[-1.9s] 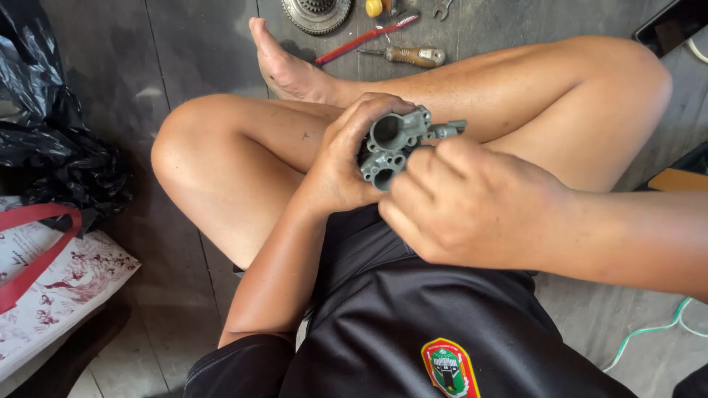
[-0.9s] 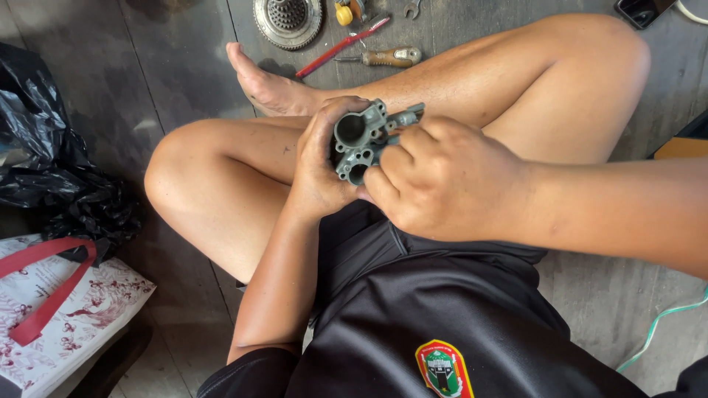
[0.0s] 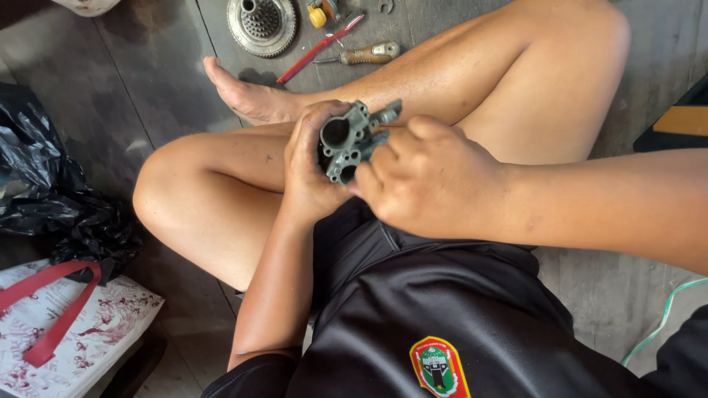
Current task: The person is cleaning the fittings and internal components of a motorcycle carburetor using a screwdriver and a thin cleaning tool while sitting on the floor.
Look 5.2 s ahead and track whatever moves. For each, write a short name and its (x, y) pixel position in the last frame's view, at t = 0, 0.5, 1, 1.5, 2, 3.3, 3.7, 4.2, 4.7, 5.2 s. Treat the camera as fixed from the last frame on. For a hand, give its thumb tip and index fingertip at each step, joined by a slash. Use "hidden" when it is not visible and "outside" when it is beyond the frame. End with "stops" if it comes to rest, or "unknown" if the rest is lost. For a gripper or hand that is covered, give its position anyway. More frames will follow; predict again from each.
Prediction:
grey metal carburetor body: (350, 142) (346, 121) (344, 120) (343, 116) (343, 139) (359, 158) (354, 156) (351, 139) (345, 119) (200, 128)
left hand: (384, 186)/(341, 108) (361, 149)/(334, 86) (342, 128)/(335, 86) (350, 135)/(329, 81) (366, 162)/(324, 100) (381, 188)/(348, 116) (376, 187)/(342, 116) (375, 154)/(335, 98) (366, 134)/(335, 87) (252, 128)/(150, 113)
right hand: (376, 166)/(395, 174) (397, 121)/(421, 158) (398, 110)/(406, 142) (397, 121)/(413, 146) (369, 179)/(371, 160) (440, 135)/(446, 155) (432, 147)/(438, 142) (392, 170)/(405, 155) (399, 127)/(410, 142) (402, 34)/(403, 13)

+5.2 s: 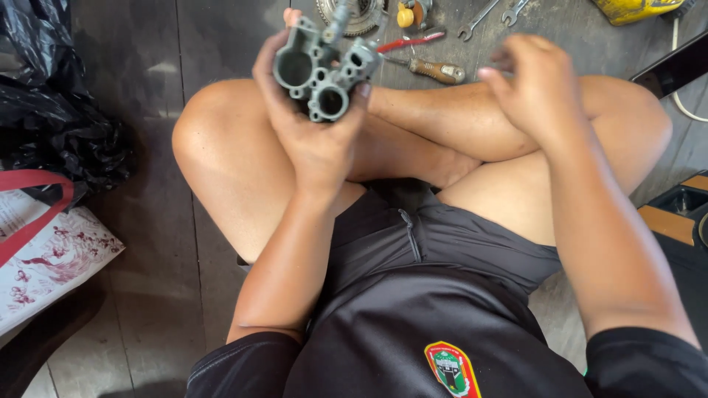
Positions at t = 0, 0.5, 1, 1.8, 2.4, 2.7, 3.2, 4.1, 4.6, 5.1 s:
grey metal carburetor body: (322, 72) (361, 94) (399, 114) (402, 116) (400, 121) (402, 122) (401, 121) (410, 127) (421, 136) (421, 137)
screwdriver with tan handle: (429, 70) (443, 50) (577, 66) (541, 94) (563, 123) (568, 133) (556, 155) (533, 186) (512, 199) (513, 199)
left hand: (363, 94)/(288, 37) (389, 117)/(334, 54) (410, 148)/(395, 74) (412, 151)/(398, 73) (409, 150)/(398, 81) (411, 142)/(397, 80) (403, 145)/(396, 81) (408, 144)/(421, 92) (432, 163)/(434, 102) (434, 163)/(433, 100)
right hand: (490, 75)/(500, 59) (450, 69)/(455, 35) (694, 47)/outside (670, 88)/(641, 26) (617, 144)/(649, 75) (616, 146)/(629, 130) (597, 160)/(599, 154) (584, 180)/(555, 185) (556, 226)/(536, 192) (567, 230)/(552, 193)

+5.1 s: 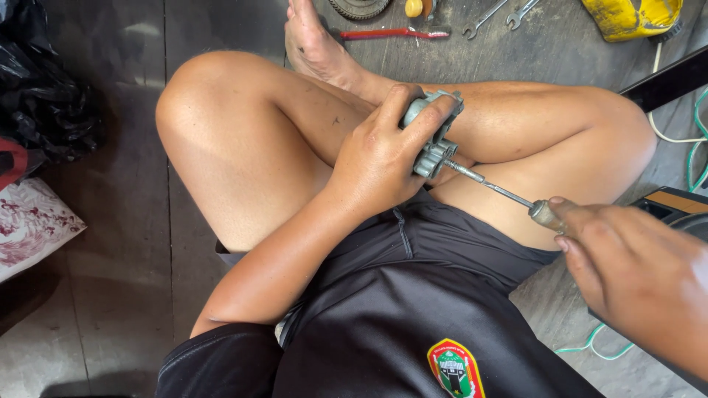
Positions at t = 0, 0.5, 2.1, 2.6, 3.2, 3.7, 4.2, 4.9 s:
grey metal carburetor body: (433, 135) (430, 134) (444, 172) (449, 179) (450, 174) (450, 185) stops
screwdriver with tan handle: (545, 214) (559, 233) hidden hidden (602, 229) (582, 287) (569, 283) (559, 292)
left hand: (441, 163)/(452, 97) (446, 163)/(447, 92) (438, 210)/(467, 143) (435, 217)/(473, 150) (440, 207)/(470, 146) (441, 217)/(475, 152) stops
right hand: (571, 240)/(560, 203) (574, 225)/(533, 217) unknown

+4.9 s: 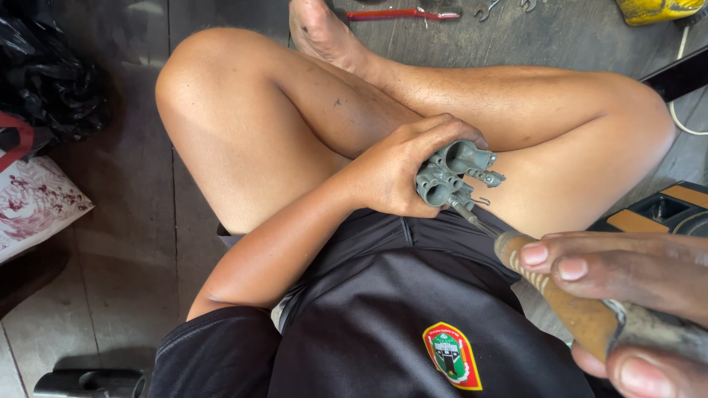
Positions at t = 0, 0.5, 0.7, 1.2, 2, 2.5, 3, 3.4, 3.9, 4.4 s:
grey metal carburetor body: (454, 177) (454, 170) (454, 167) (458, 177) (455, 173) (454, 163) (453, 155) (452, 147) (435, 155) (440, 150)
screwdriver with tan handle: (564, 290) (573, 287) (574, 291) (549, 241) (548, 231) (551, 220) (558, 208) (543, 227) (527, 164) (565, 164)
left hand: (447, 207)/(479, 149) (445, 204)/(478, 139) (444, 204)/(477, 140) (447, 210)/(481, 147) (452, 202)/(470, 142) (447, 193)/(467, 132) (461, 175)/(460, 114) (454, 177)/(462, 105) (450, 184)/(443, 105) (448, 191)/(446, 97)
right hand: (603, 355)/(568, 271) (557, 342)/(609, 288) (570, 357)/(611, 303) (678, 356)/(625, 359) (650, 333)/(655, 323) (705, 305)/(660, 315) outside/(687, 276) (705, 384)/(651, 332) (503, 142)/(499, 150) (536, 149)/(531, 145)

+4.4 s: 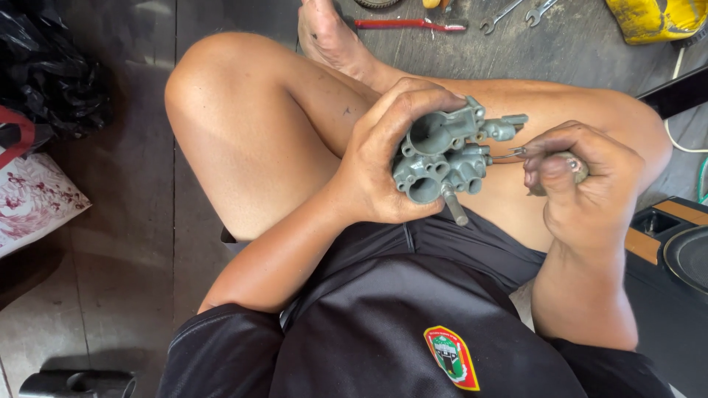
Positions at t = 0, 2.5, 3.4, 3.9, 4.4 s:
grey metal carburetor body: (446, 153) (466, 164) (465, 153) (463, 151) (468, 187)
screwdriver with tan handle: (566, 170) (622, 138) (619, 142) (612, 143) (601, 221)
left hand: (452, 193)/(454, 99) (464, 200)/(475, 143) (467, 187)/(469, 126) (466, 185)/(465, 125) (463, 219)/(477, 163)
right hand: (539, 154)/(533, 150) outside (645, 143)/(660, 118) (643, 127)/(648, 94) outside

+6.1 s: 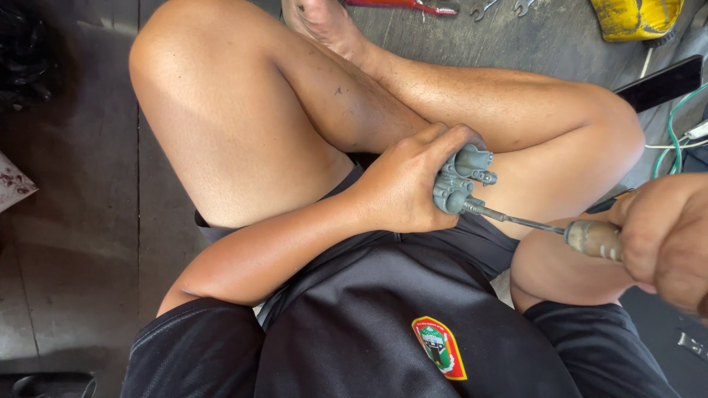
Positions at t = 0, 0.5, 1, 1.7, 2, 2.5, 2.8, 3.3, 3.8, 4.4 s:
grey metal carburetor body: (460, 178) (463, 181) (464, 180) (463, 180) (461, 182) (461, 182) (460, 179) (457, 149) (453, 135) (454, 147)
screwdriver with tan handle: hidden hidden (608, 243) (599, 235) (593, 237) (588, 242) (584, 243) (582, 212) (579, 200) (559, 159)
left hand: (451, 210)/(476, 148) (452, 214)/(481, 150) (454, 214)/(484, 151) (452, 211)/(482, 150) (449, 215)/(479, 153) (451, 214)/(482, 154) (449, 210)/(478, 149) (458, 176)/(463, 106) (466, 155)/(453, 89) (459, 185)/(475, 101)

